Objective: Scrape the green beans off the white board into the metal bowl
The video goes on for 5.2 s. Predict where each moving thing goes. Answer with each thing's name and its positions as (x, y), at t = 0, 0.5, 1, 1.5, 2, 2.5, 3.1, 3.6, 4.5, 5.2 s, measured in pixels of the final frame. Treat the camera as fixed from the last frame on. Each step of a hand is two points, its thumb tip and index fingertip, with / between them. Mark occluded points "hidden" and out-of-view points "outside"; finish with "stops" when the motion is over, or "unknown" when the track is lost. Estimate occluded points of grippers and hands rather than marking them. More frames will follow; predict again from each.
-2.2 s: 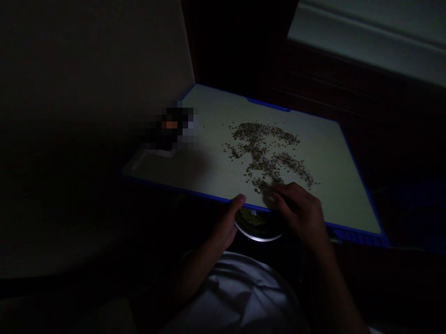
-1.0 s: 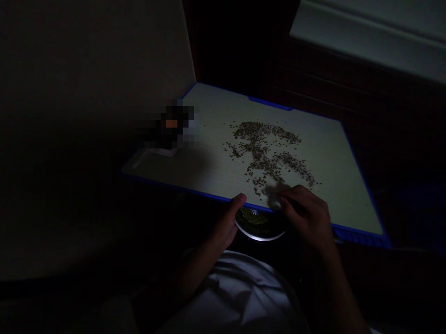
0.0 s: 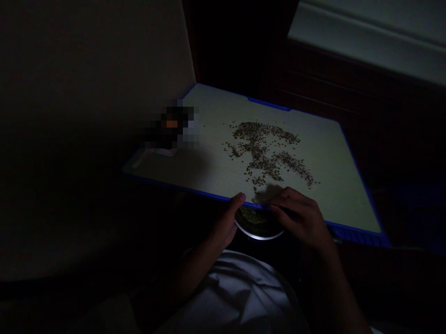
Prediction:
small metal tweezers: (266, 204) (271, 194) (271, 191) (273, 199) (269, 196) (266, 204) (268, 189) (260, 181) (267, 194) (266, 196)
right hand: (273, 209)/(265, 207) (275, 201)/(269, 197) (275, 198)/(268, 193) (277, 203)/(271, 201) (273, 203)/(266, 199) (274, 209)/(267, 206) (271, 196)/(265, 192) (267, 189)/(259, 185) (271, 200)/(263, 197) (272, 202)/(265, 199)

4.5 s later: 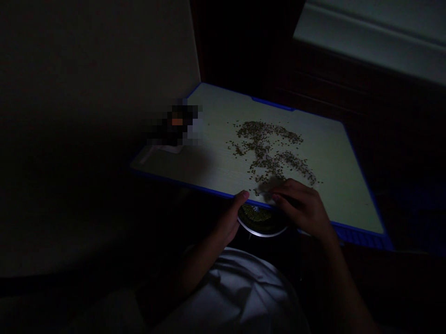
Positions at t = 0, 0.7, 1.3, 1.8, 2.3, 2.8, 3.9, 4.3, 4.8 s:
small metal tweezers: (270, 192) (268, 194) (264, 198) (264, 192) (263, 181) (260, 195) (280, 196) (299, 171) (262, 149)
left hand: (247, 191)/(249, 189) (247, 192)/(248, 189) (248, 191)/(250, 191) (247, 191)/(249, 188) (248, 192)/(248, 186) (246, 190)/(251, 190) (245, 190)/(245, 190) (241, 192)/(240, 190) (240, 192)/(242, 194)
right hand: (273, 198)/(266, 195) (274, 200)/(267, 197) (271, 202)/(262, 199) (272, 199)/(265, 195) (268, 190)/(262, 186) (266, 197)/(259, 196) (289, 203)/(284, 196) (305, 179)/(295, 174) (271, 154)/(260, 152)

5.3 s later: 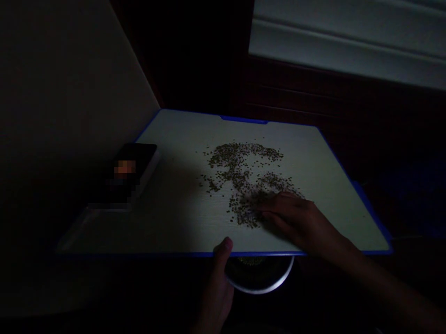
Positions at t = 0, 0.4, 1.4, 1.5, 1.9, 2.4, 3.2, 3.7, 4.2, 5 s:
small metal tweezers: (256, 208) (261, 224) (260, 175) (252, 170) (237, 173) (247, 199) (264, 220) (268, 225) (281, 229) (280, 233)
left hand: (230, 236)/(231, 235) (229, 235)/(233, 233) (226, 238)/(224, 230) (229, 238)/(225, 232) (235, 239)/(235, 234) (235, 237)/(237, 231) stops
right hand: (267, 215)/(252, 212) (271, 234)/(255, 229) (275, 181)/(262, 177) (264, 175)/(251, 171) (247, 175)/(233, 175) (262, 203)/(247, 201) (280, 227)/(264, 224) (285, 231)/(272, 224) (294, 234)/(287, 229) (292, 238)/(285, 234)

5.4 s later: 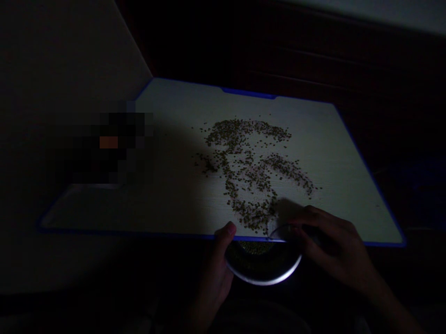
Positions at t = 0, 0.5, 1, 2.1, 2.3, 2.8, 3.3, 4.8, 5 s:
small metal tweezers: (281, 227) (280, 221) (276, 221) (279, 222) (278, 224) (278, 232) (277, 220) (272, 231) (272, 225)
right hand: (294, 232)/(287, 228) (294, 229)/(286, 223) (287, 229)/(279, 222) (294, 227)/(286, 222) (292, 230)/(285, 225) (293, 235)/(285, 230) (291, 228)/(283, 221) (289, 234)/(279, 227) (289, 232)/(278, 226)

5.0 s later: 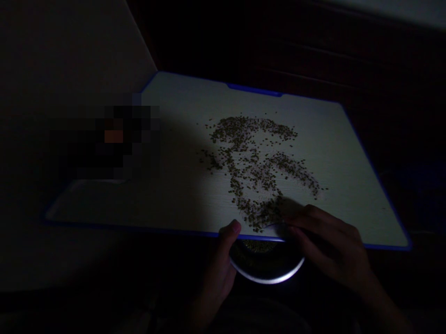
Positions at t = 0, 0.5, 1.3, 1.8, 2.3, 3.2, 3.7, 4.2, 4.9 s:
small metal tweezers: (277, 224) (278, 225) (277, 226) (274, 229) (278, 225) (273, 231) (281, 223) (277, 229) (274, 234)
right hand: (295, 232)/(284, 225) (293, 233)/(284, 225) (292, 235)/(282, 228) (291, 237)/(279, 230) (292, 234)/(282, 228) (286, 241)/(275, 232) (292, 232)/(283, 227) (290, 235)/(281, 232) (292, 239)/(281, 236)

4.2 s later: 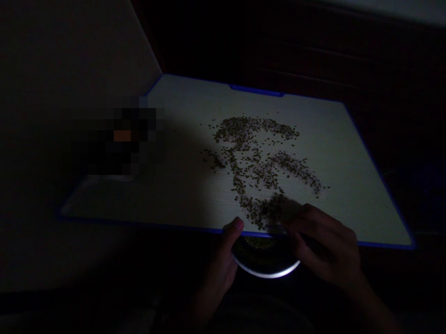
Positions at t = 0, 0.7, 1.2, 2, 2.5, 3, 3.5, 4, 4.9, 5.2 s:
small metal tweezers: (279, 225) (275, 231) (277, 222) (275, 226) (274, 228) (269, 231) (274, 229) (265, 230) (268, 229) (269, 217)
right hand: (291, 232)/(282, 228) (293, 236)/(282, 232) (290, 232)/(283, 227) (288, 233)/(277, 230) (289, 235)/(278, 230) (287, 240)/(273, 232) (291, 237)/(279, 231) (286, 240)/(274, 234) (288, 238)/(276, 233) (285, 231)/(275, 225)

